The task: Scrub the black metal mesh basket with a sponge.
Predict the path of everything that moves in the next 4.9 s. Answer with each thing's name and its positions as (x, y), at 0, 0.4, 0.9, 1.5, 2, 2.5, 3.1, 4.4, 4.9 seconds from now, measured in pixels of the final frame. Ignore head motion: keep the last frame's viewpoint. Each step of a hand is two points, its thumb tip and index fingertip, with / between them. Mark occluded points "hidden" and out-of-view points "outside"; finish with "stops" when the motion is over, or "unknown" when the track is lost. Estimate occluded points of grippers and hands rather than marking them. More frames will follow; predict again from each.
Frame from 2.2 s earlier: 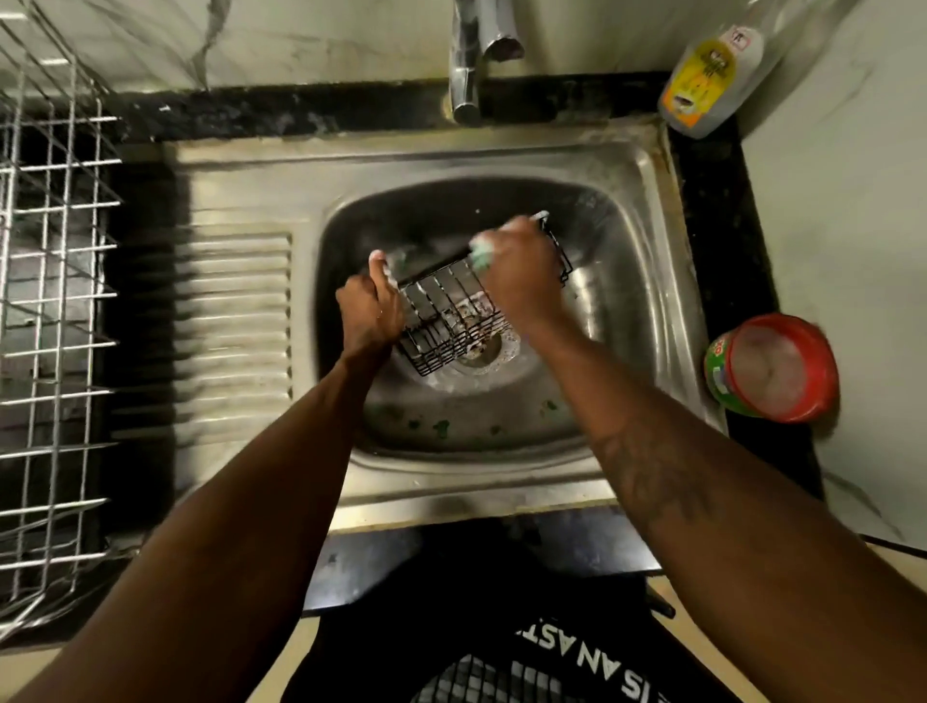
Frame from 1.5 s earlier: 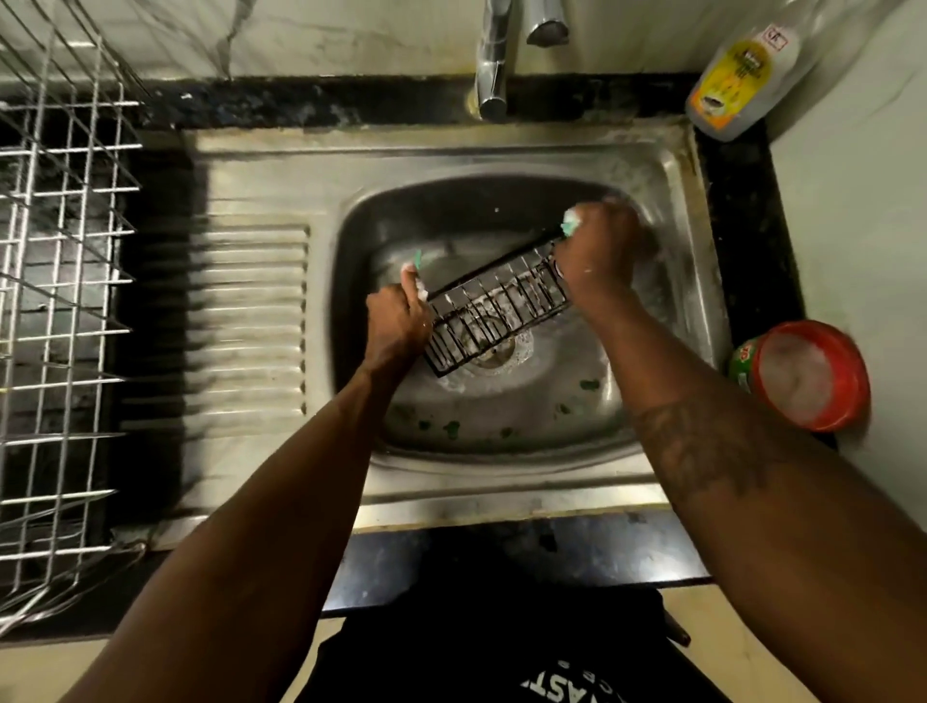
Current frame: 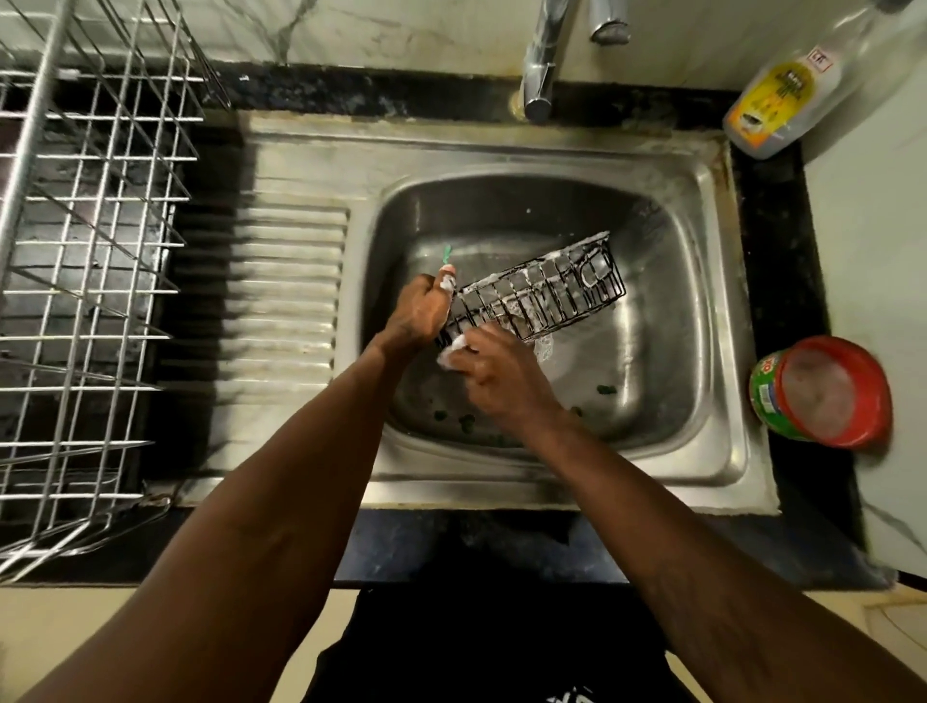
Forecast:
black wire mesh basket: (532, 294) (534, 296) (527, 285) (533, 301) (532, 300) (541, 297) (518, 293) (536, 302) (517, 308)
small green soapy sponge: (453, 349) (487, 306) (505, 305) (530, 284) (551, 271) (583, 292) (592, 279) (522, 219) (526, 218)
left hand: (451, 267)/(448, 312) (447, 268)/(443, 312) (447, 263)/(450, 306) (451, 265)/(450, 308) (456, 264)/(453, 310) (486, 244)/(469, 293) (553, 241)/(522, 283) (500, 212)/(504, 226) (470, 222)/(484, 242)
right hand: (472, 362)/(452, 357) (510, 312)/(493, 295) (530, 308)/(521, 288) (553, 285)/(537, 271) (573, 278)/(554, 266) (598, 296)/(585, 280) (615, 295)/(603, 276) (554, 216)/(541, 195) (545, 229)/(531, 208)

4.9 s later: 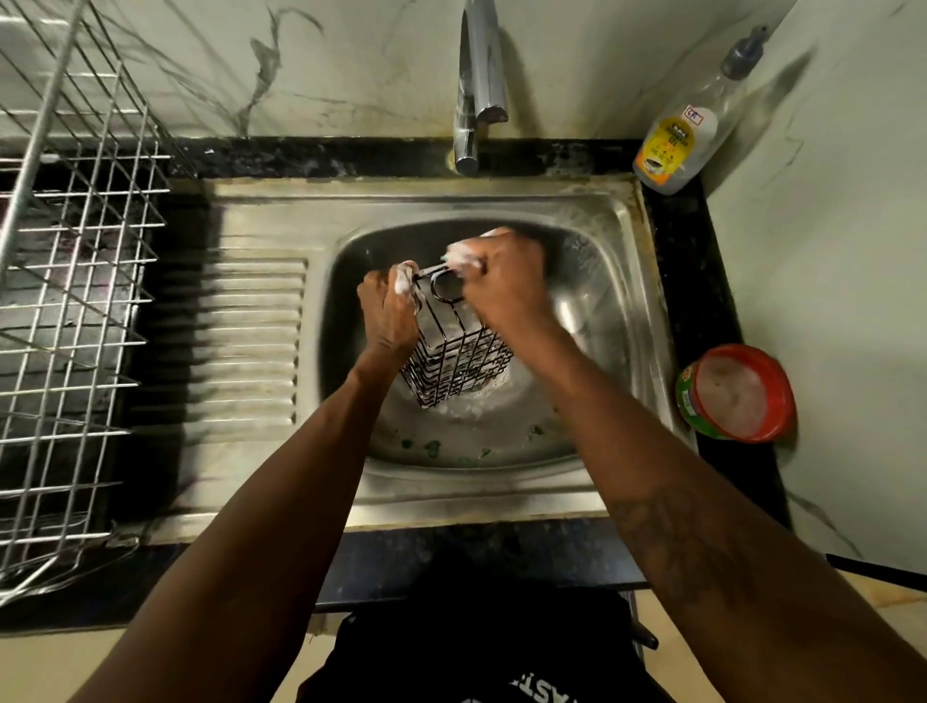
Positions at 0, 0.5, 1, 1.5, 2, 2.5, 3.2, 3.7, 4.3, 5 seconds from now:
black wire mesh basket: (458, 336) (458, 331) (447, 326) (450, 328) (452, 331) (450, 343) (456, 347) (447, 332) (452, 318) (432, 333)
small green soapy sponge: (458, 258) (420, 295) (436, 304) (474, 286) (502, 287) (461, 278) (431, 317) (486, 276) (514, 268) (418, 284)
left hand: (408, 265)/(425, 280) (395, 260)/(406, 283) (401, 246)/(388, 303) (403, 247)/(398, 303) (406, 255)/(391, 312) (411, 268)/(391, 322) (412, 271)/(394, 324) (443, 246)/(430, 283) (394, 270)/(414, 286) (352, 276)/(368, 317)
right hand: (475, 266)/(462, 249) (447, 297)/(418, 283) (482, 302)/(457, 287) (502, 291)/(479, 283) (527, 301)/(509, 277) (475, 287)/(450, 277) (455, 310)/(439, 317) (499, 299)/(497, 274) (523, 283)/(524, 267) (433, 299)/(418, 272)

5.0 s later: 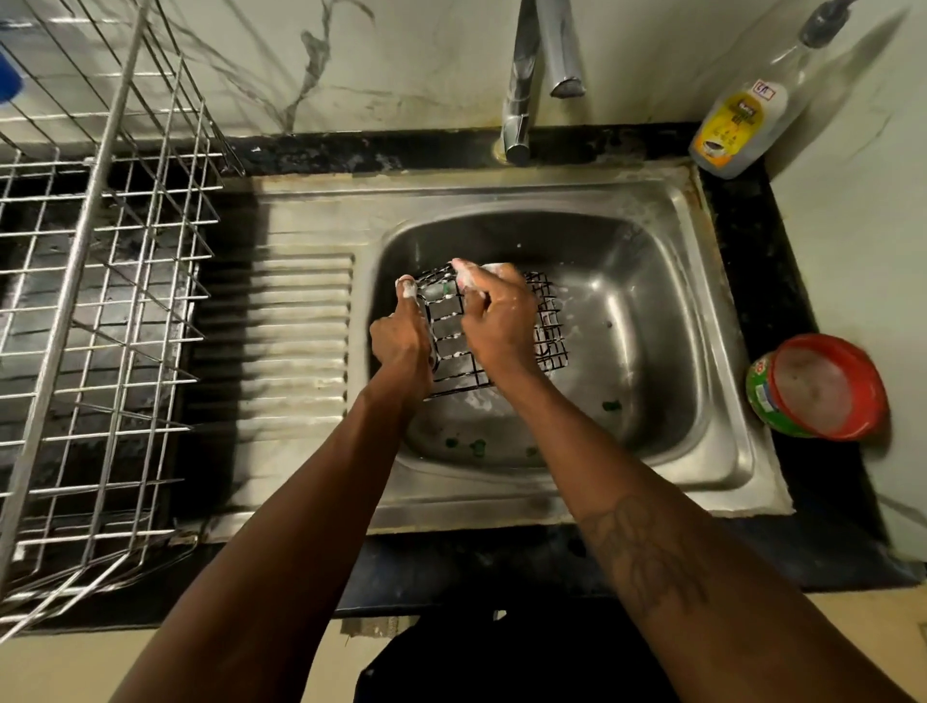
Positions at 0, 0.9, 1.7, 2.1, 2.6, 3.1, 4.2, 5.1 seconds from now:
small green soapy sponge: (469, 277) (549, 273) (489, 302) (552, 294) (529, 301) (479, 323) (560, 330) (557, 356)
left hand: (402, 270)/(415, 313) (401, 281)/(419, 329) (402, 277)/(423, 329) (402, 279)/(417, 328) (405, 273)/(423, 326) (403, 285)/(417, 323) (403, 275)/(405, 321) (400, 274)/(395, 316)
right hand: (484, 292)/(469, 265) (555, 286)/(556, 278) (509, 310)/(502, 297) (556, 308)/(558, 294) (544, 311)/(540, 301) (488, 333)/(483, 310) (563, 350)/(571, 338) (547, 376)/(564, 363)

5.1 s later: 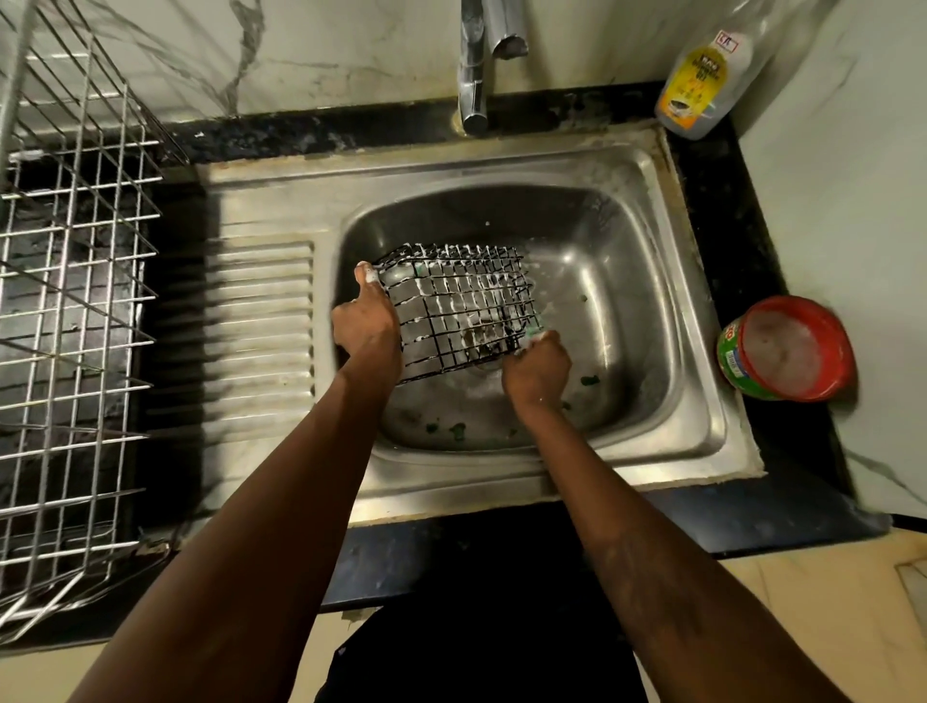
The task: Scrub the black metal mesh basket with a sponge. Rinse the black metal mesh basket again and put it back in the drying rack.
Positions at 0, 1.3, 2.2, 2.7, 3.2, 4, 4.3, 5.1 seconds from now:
black wire mesh basket: (455, 309) (483, 312) (481, 314) (475, 293) (459, 296) (501, 314) stops
small green soapy sponge: (532, 333) (448, 297) (415, 237) (506, 235) (564, 259) (666, 284) (775, 309) (793, 355)
left hand: (361, 259)/(363, 303) (382, 272)/(381, 315) (390, 252)/(420, 296) (416, 212)/(425, 264) (550, 248)/(539, 271) (651, 269)/(669, 273) (810, 308)/(788, 312) (560, 263)/(551, 272)
right hand: (522, 355)/(538, 341) (470, 306)/(453, 292) (417, 240)/(415, 242) (525, 255)/(510, 257) (559, 265)/(562, 288) (667, 286)/(665, 281) (820, 316)/(818, 309) (596, 299)/(591, 305)

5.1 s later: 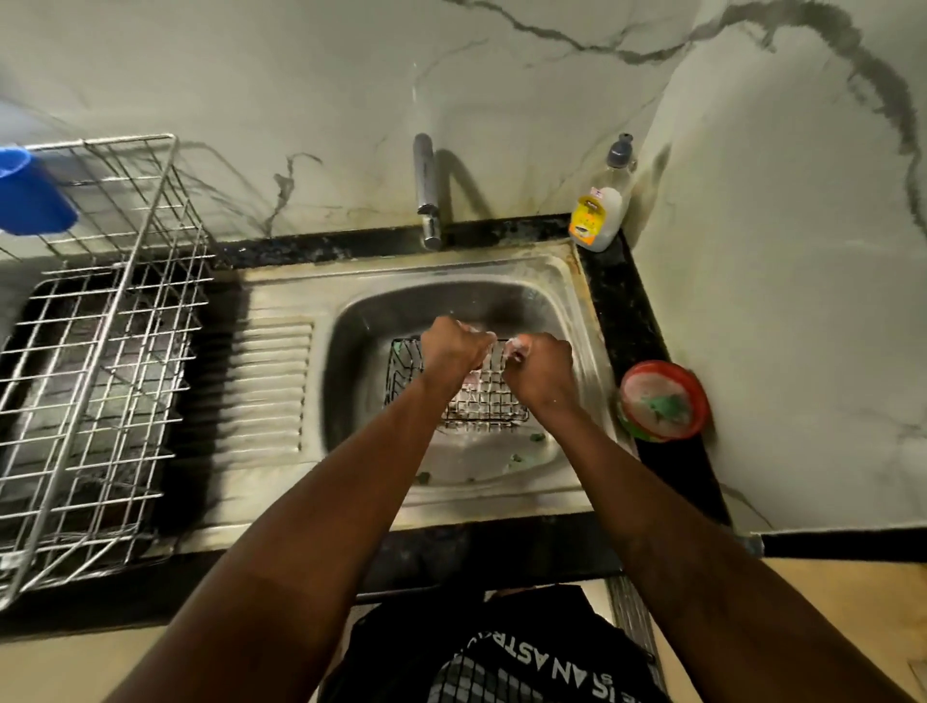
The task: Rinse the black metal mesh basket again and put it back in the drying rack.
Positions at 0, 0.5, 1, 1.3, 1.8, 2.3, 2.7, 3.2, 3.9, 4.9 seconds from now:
black wire mesh basket: (458, 383) (458, 383) (458, 383) (458, 383) (453, 377) (449, 382) (447, 383) (437, 386) (429, 397) (442, 384)
left hand: (484, 335)/(476, 341) (446, 249)/(436, 286) (426, 240)/(425, 255) (403, 234)/(417, 269) (435, 338)/(432, 352) (419, 345)/(423, 356) (419, 345)/(423, 355) (395, 356)/(397, 361) (404, 362)/(409, 365) (430, 342)/(434, 346)
right hand: (509, 361)/(507, 366) (482, 336)/(482, 347) (468, 327)/(464, 335) (466, 334)/(460, 341) (466, 347)/(449, 330) (445, 346)/(429, 347) (448, 352)/(439, 354) (449, 345)/(435, 348) (431, 346)/(433, 359) (448, 346)/(441, 353)

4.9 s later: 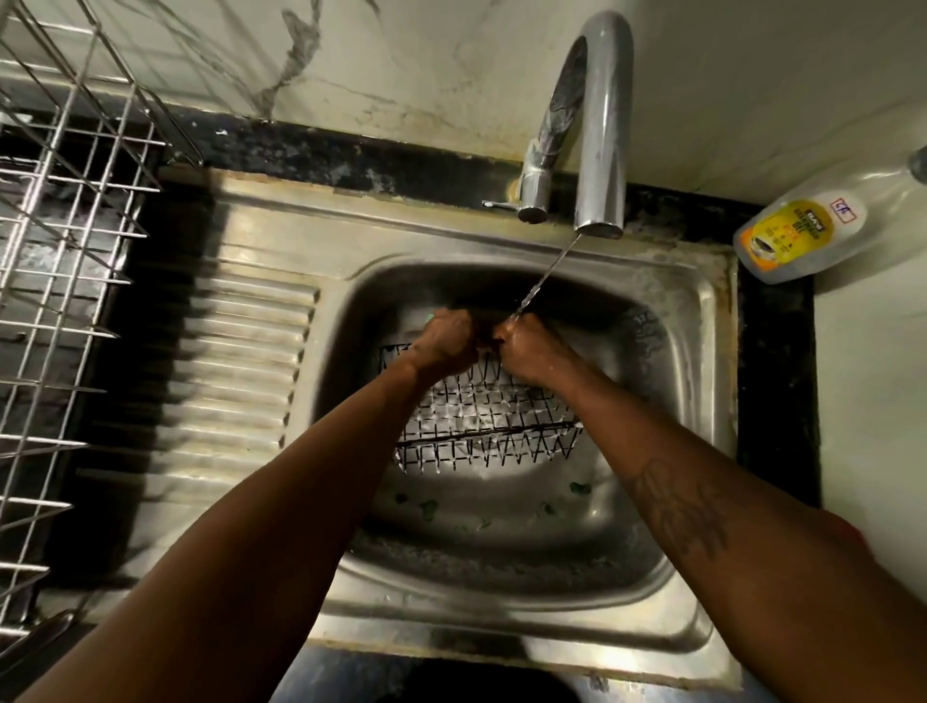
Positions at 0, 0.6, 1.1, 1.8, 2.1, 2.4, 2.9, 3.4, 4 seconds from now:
black wire mesh basket: (482, 404) (519, 397) (534, 402) (528, 421) (518, 434) (513, 457) (507, 446) (485, 453) (511, 457)
left hand: (479, 338)/(482, 343) (476, 340)/(477, 342) (478, 345)/(482, 341) (472, 335)/(481, 341) (477, 340)/(478, 343) (501, 355)/(500, 358) (488, 349)/(479, 356) (500, 353)/(484, 348) (512, 348)/(500, 354)
right hand: (502, 350)/(490, 358) (526, 342)/(518, 331) (556, 346)/(534, 331) (524, 358)/(517, 354) (519, 354)/(510, 348) (517, 361)/(518, 365) (522, 366)/(529, 367) (504, 367)/(497, 375) (514, 358)/(522, 360)

